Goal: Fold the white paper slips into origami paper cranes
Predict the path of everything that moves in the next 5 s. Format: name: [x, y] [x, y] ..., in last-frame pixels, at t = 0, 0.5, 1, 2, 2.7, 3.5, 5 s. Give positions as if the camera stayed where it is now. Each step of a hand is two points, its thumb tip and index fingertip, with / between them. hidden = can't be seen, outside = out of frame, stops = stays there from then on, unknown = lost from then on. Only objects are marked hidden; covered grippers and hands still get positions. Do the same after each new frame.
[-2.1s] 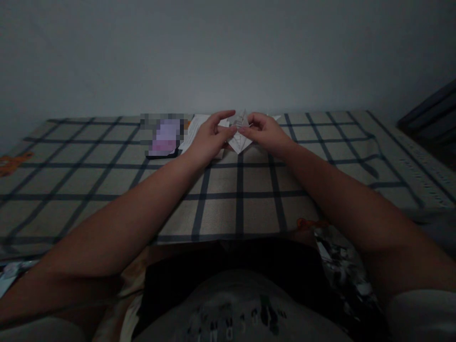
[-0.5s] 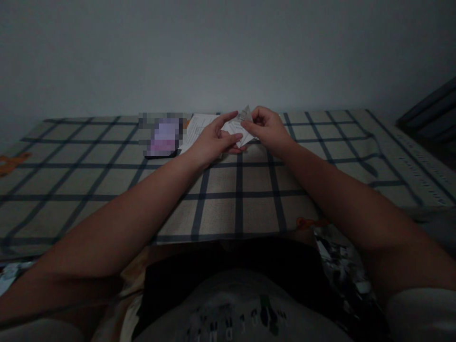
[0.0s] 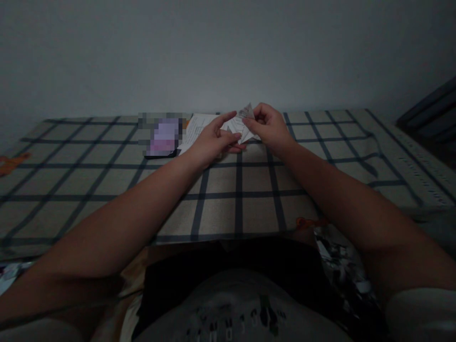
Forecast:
partly folded white paper slip: [242, 127] [236, 118] [238, 119] [237, 115] [243, 126] [243, 127] [241, 136]
left hand: [242, 136]/[236, 114] [236, 130]/[229, 108] [237, 131]/[230, 107] [236, 134]/[228, 106] [239, 141]/[233, 113] [240, 136]/[236, 113] [237, 130]/[234, 130]
right hand: [239, 118]/[248, 119] [234, 131]/[235, 125] [235, 135]/[235, 126] [237, 128]/[237, 124] [239, 125]/[242, 117] [239, 124]/[243, 115] [242, 124]/[238, 122]

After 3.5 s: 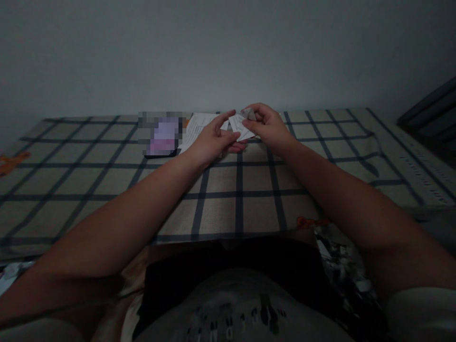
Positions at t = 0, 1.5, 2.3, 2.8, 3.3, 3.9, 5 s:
partly folded white paper slip: [243, 126] [241, 135] [237, 130] [238, 125] [235, 134] [235, 136] [227, 129]
left hand: [241, 135]/[236, 112] [237, 129]/[235, 129] [239, 126]/[235, 131] [239, 126]/[235, 128] [240, 122]/[232, 135] [236, 120]/[233, 129] [226, 109]/[224, 123]
right hand: [240, 123]/[243, 114] [242, 123]/[238, 121] [233, 126]/[240, 130] [234, 128]/[238, 133] [229, 134]/[242, 149] [228, 142]/[241, 152] [231, 135]/[237, 148]

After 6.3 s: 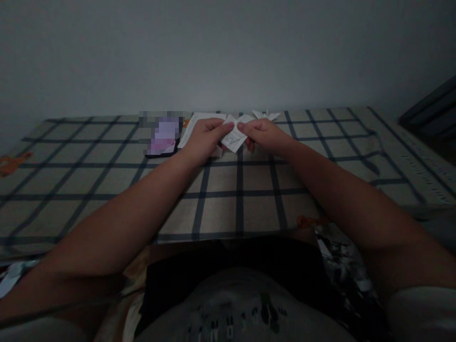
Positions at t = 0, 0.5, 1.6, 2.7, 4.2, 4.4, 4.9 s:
partly folded white paper slip: [234, 135] [233, 127] [232, 120] [232, 129] stops
left hand: [236, 122]/[232, 136] [241, 127]/[238, 131] [230, 110]/[228, 120] [234, 125]/[235, 113] [231, 133]/[235, 112] stops
right hand: [231, 122]/[245, 144] [234, 121]/[245, 139] [239, 110]/[246, 128] [236, 138]/[234, 132] [236, 139]/[234, 136] [237, 139]/[235, 137] [238, 128]/[241, 133]

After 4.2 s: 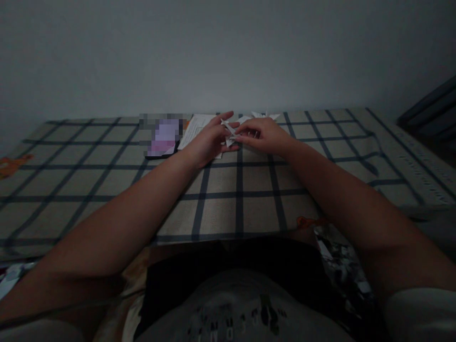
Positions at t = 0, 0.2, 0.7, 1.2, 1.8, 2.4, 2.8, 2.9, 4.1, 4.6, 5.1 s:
left hand: [231, 134]/[234, 114] [231, 134]/[235, 114] [232, 133]/[234, 114] [233, 135]/[235, 115] [236, 145]/[234, 111] [239, 147]/[237, 111] [237, 132]/[233, 112] [238, 134]/[234, 114] [239, 141]/[242, 125] [240, 132]/[241, 128] [236, 131]/[237, 126]
right hand: [236, 141]/[234, 137] [236, 140]/[235, 138] [238, 129]/[241, 134] [241, 123]/[244, 130] [242, 126]/[236, 123] [242, 133]/[235, 128] [246, 127]/[238, 122] [247, 129]/[238, 121] [238, 131]/[232, 129] stops

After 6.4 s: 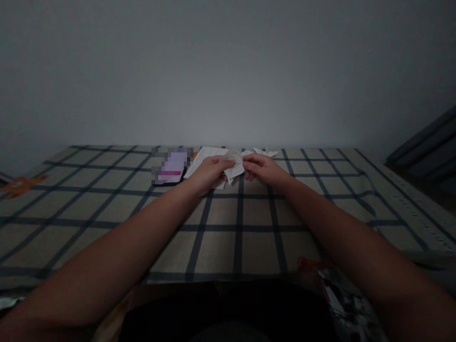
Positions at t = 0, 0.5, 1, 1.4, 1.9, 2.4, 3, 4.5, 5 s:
left hand: [237, 162]/[237, 167] [240, 164]/[238, 165] [241, 170]/[241, 165] [238, 168]/[239, 158] [241, 172]/[244, 162] [244, 175]/[246, 157] [242, 174]/[241, 155] stops
right hand: [240, 165]/[238, 164] [237, 169]/[236, 165] [238, 168]/[236, 168] [239, 171]/[234, 168] [238, 170]/[238, 166] [239, 167]/[243, 165] [238, 169]/[240, 165] [240, 161]/[240, 151] [240, 165]/[239, 154]

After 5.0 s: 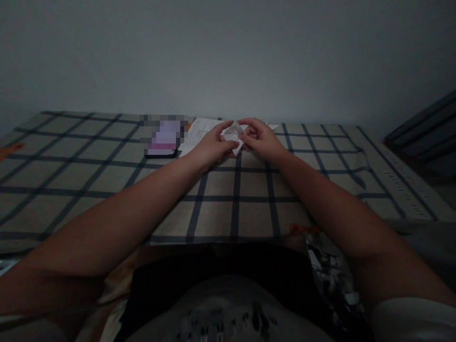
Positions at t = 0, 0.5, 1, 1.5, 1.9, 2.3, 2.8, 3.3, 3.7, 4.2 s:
partly folded white paper slip: [234, 137] [235, 137] [235, 138] [237, 137] [237, 136] [238, 136] [236, 148] stops
left hand: [241, 146]/[236, 123] [242, 146]/[243, 131] [241, 147]/[241, 128] [243, 149]/[243, 133] [244, 151]/[245, 131] [243, 152]/[239, 123] [240, 134]/[240, 137] [237, 134]/[237, 140] [240, 136]/[237, 141] [238, 136]/[233, 143]
right hand: [236, 137]/[235, 125] [237, 137]/[235, 126] [235, 138]/[236, 127] [236, 135]/[237, 126] [237, 135]/[238, 125] [237, 133]/[241, 127] [234, 145]/[240, 142] [235, 144]/[240, 146] stops

